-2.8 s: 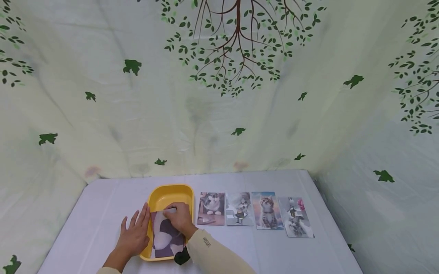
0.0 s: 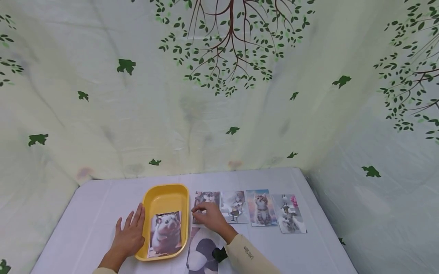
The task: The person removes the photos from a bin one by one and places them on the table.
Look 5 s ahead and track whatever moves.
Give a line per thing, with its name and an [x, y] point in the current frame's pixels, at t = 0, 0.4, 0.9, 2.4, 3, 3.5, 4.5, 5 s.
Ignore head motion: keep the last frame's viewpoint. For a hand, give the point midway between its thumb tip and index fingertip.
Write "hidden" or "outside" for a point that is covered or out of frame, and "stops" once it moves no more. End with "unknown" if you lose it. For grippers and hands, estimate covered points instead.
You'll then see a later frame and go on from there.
white hamster photo: [165, 234] [165, 234] [165, 233] [163, 235] [167, 227] [196, 208] [240, 246] [239, 250]
right hand: [186, 212] [163, 212] [154, 212] [152, 218] [158, 208] [192, 187] [231, 224] [229, 227]

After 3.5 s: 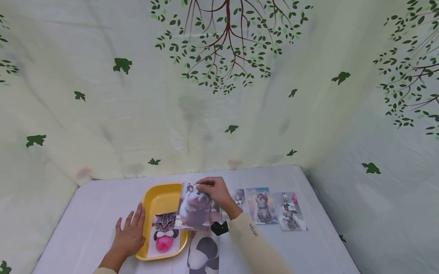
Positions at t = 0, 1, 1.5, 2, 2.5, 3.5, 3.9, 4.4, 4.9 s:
white hamster photo: [194, 207] [240, 245] [239, 248] stops
right hand: [191, 186] [230, 222] [229, 226] [228, 225] [190, 208] [154, 212] [155, 214] [153, 215] [151, 216]

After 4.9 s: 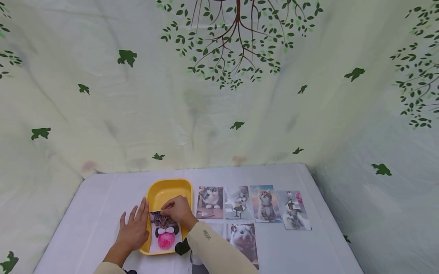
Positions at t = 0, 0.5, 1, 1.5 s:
photo of tabby cat with pink ball: [165, 231] [167, 221] [201, 213] [250, 231]
right hand: [155, 212] [163, 199] [198, 190] [245, 208]

